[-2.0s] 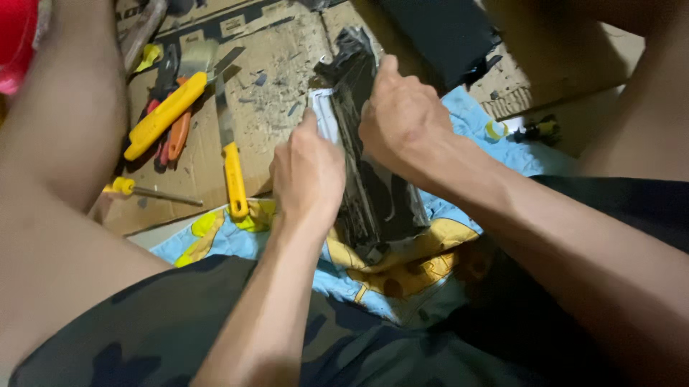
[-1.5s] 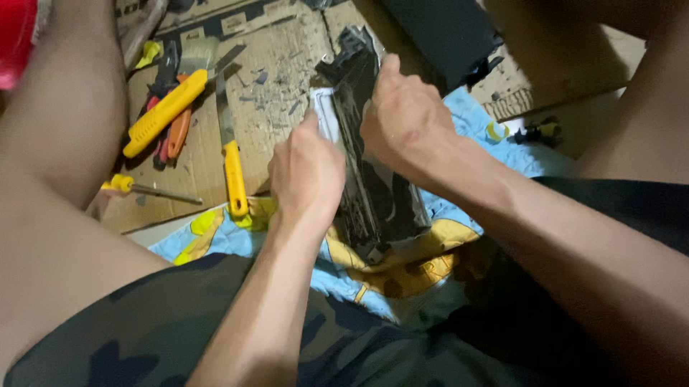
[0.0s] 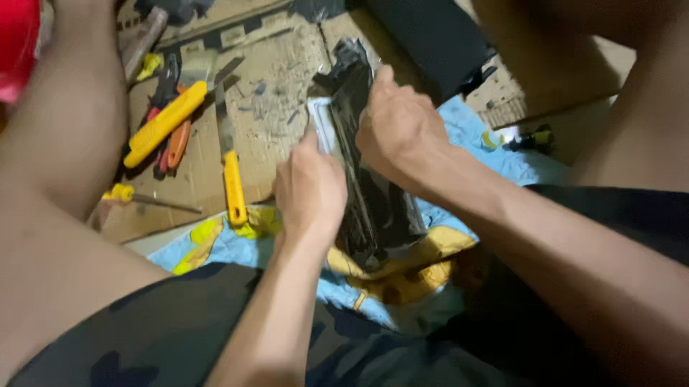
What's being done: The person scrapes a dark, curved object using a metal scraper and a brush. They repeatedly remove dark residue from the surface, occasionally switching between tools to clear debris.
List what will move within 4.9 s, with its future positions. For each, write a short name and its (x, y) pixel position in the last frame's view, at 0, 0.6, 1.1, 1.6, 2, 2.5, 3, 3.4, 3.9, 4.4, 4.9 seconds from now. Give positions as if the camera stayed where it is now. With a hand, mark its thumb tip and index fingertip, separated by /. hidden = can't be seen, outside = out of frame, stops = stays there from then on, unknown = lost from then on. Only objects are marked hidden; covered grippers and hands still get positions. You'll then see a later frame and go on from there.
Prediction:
bent metal casing with black residue: (363, 163) (363, 164) (362, 165) (363, 164) (362, 163) (364, 161) (363, 162) (368, 156) (372, 146) (361, 150) (356, 151)
left hand: (314, 158)/(312, 126) (312, 151)/(308, 120) (314, 152)/(311, 124) (318, 138)/(315, 117) (320, 149)/(313, 129) (323, 145)/(334, 132) (324, 145)/(318, 121) (300, 133)/(319, 115) (295, 176)/(318, 149) (335, 190)/(341, 187) (336, 155)/(331, 142)
right hand: (374, 116)/(391, 73) (372, 110)/(390, 75) (369, 114)/(385, 92) (379, 106)/(387, 97) (378, 97)/(381, 101) (379, 120)/(387, 98) (372, 112)/(385, 90) (391, 112)/(393, 62) (392, 109)/(383, 90) (390, 119)/(398, 114) (362, 130)/(376, 91)

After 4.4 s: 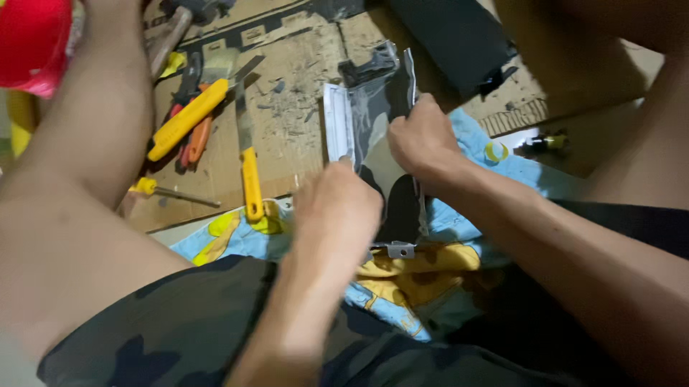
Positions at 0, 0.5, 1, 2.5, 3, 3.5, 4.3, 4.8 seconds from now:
bent metal casing with black residue: (377, 151) (372, 152) (366, 157) (356, 119) (351, 127) (344, 135) stops
amber-handled screwdriver: hidden hidden hidden (213, 140) (222, 123) (233, 134) (273, 141) (245, 135)
left hand: (351, 190)/(356, 187) (353, 156)/(348, 143) (347, 157)/(350, 150) (208, 122)/(204, 144) (212, 100)/(208, 109) (225, 111)/(216, 125) (259, 117)/(255, 131) (233, 111)/(218, 124)
right hand: (407, 120)/(415, 116) (378, 131)/(393, 92) (375, 138)/(390, 94) (373, 189)/(331, 152) (393, 199)/(338, 164) (384, 202)/(333, 169) (385, 213)/(332, 170) (391, 179)/(335, 165)

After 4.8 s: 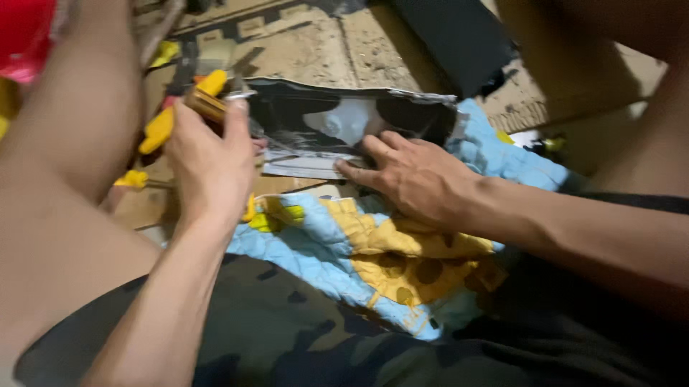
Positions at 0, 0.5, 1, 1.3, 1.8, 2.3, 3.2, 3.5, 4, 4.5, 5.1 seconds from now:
amber-handled screwdriver: (243, 125) (233, 124) (273, 133) (284, 132) (270, 132) (253, 136) (285, 157) (292, 157) (289, 157) stops
left hand: (232, 99)/(215, 112) (228, 108)/(205, 120) (266, 111)/(262, 123) (272, 107)/(266, 124) (266, 109)/(254, 124) (256, 116)/(242, 136) (280, 146)/(265, 142) (289, 147)/(272, 143) (291, 144)/(270, 149) (286, 145)/(265, 139) (283, 145)/(268, 138)
right hand: (392, 175)/(334, 160) (394, 177)/(329, 166) (397, 182)/(332, 165) (391, 188)/(335, 163) (397, 204)/(381, 183) (394, 194)/(397, 185) (385, 192)/(399, 186) (385, 185)/(398, 188) (382, 187)/(401, 187) stops

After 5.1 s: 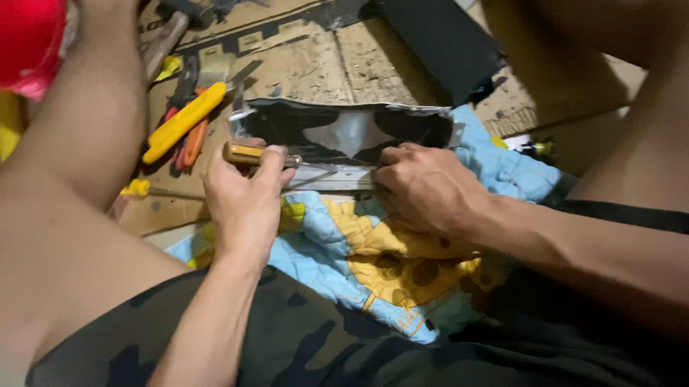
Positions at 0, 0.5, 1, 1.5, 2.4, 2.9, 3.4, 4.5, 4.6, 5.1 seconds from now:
bent metal casing with black residue: (347, 140) (347, 139) (354, 135) (391, 95) (383, 103) (376, 104) (379, 105) (375, 105) stops
amber-handled screwdriver: (282, 160) (269, 163) (205, 199) stops
yellow-handled metal scraper: (244, 160) (244, 160) (244, 160) (244, 160) (278, 153) (278, 160) (279, 157) (274, 151) (286, 164) (243, 136)
yellow utility knife: (188, 119) (188, 119) (188, 119) (167, 141) (195, 135) stops
left hand: (281, 151)/(266, 145) (264, 154)/(254, 151) (208, 103)/(180, 87) (178, 118)/(146, 114) (332, 129)/(311, 149) (340, 145)/(316, 163) (341, 150)/(320, 165) (333, 150)/(322, 157) (348, 157)/(334, 167) (295, 107)/(276, 127)
right hand: (379, 195)/(397, 195) (373, 188)/(380, 176) (402, 114)/(418, 116) (452, 94)/(460, 98) (433, 103)/(445, 101) (442, 108)/(428, 94) (447, 110)/(426, 92) (439, 112)/(430, 108) (443, 118)/(428, 101) (447, 106)/(438, 107)

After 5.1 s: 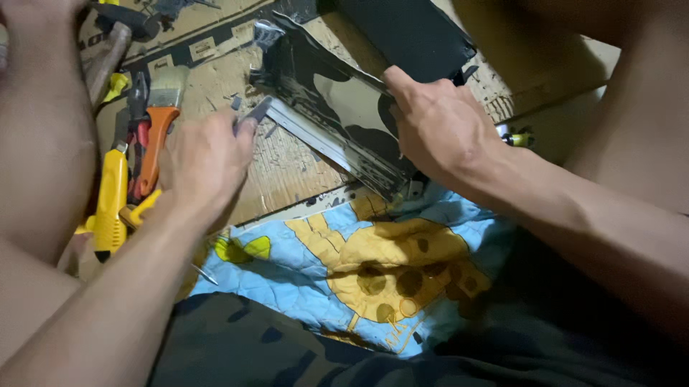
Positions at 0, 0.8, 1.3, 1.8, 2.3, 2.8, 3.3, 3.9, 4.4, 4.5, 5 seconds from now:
bent metal casing with black residue: (339, 113) (335, 116) (337, 115) (335, 113) (341, 121) (328, 123) (325, 125) stops
yellow-handled metal scraper: (199, 161) (180, 133) (199, 138) (199, 138) (200, 147) (164, 138) (170, 131) (188, 162) (200, 163) (185, 156) (211, 177)
left hand: (253, 122)/(237, 145) (255, 118)/(235, 153) (271, 139)/(255, 160) (263, 147)/(263, 168) (258, 149)/(240, 161) (244, 123)/(222, 147) (242, 124)/(231, 140) (245, 148)/(247, 170) (288, 129)/(247, 159) (232, 143)/(241, 161) (251, 155)/(256, 173)
right hand: (417, 106)/(408, 108) (418, 107)/(402, 109) (409, 114)/(394, 101) (417, 114)/(395, 107) (398, 119)/(404, 119) (407, 114)/(387, 120) (407, 126)/(387, 118) (410, 128)/(384, 133) (406, 126)/(386, 122) (398, 130)/(387, 121) (392, 131)/(382, 124)

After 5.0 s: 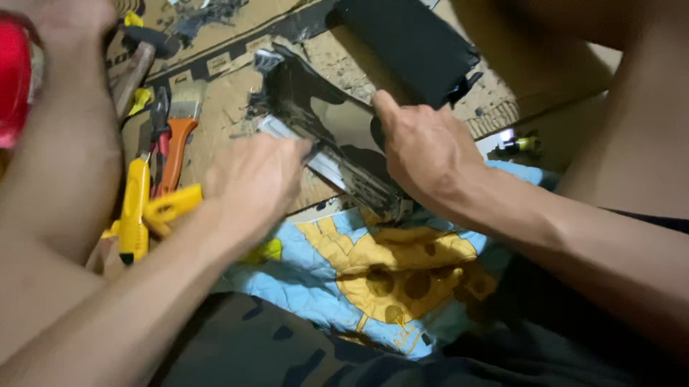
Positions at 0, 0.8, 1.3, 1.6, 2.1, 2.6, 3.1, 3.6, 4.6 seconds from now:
bent metal casing with black residue: (334, 135) (332, 127) (329, 130) (331, 112) (329, 104) (323, 102) (319, 103) (317, 105) (312, 104)
yellow-handled metal scraper: (226, 183) (245, 190) (232, 204) (245, 210) (253, 212) (245, 211) (247, 220) (249, 225) (237, 211)
left hand: (263, 161)/(268, 178) (303, 181)/(300, 193) (324, 179)/(308, 202) (300, 190)/(324, 168) (297, 174)/(303, 191) (286, 172)/(303, 157) (290, 187)/(318, 172) (284, 194)/(313, 186) (299, 185)/(306, 201)
right hand: (398, 135)/(388, 130) (394, 135)/(389, 133) (391, 136)/(384, 127) (407, 115)/(389, 111) (401, 111)/(383, 99) (392, 111)/(376, 93) (388, 113)/(372, 92) (387, 110)/(365, 88) (372, 147)/(348, 83)

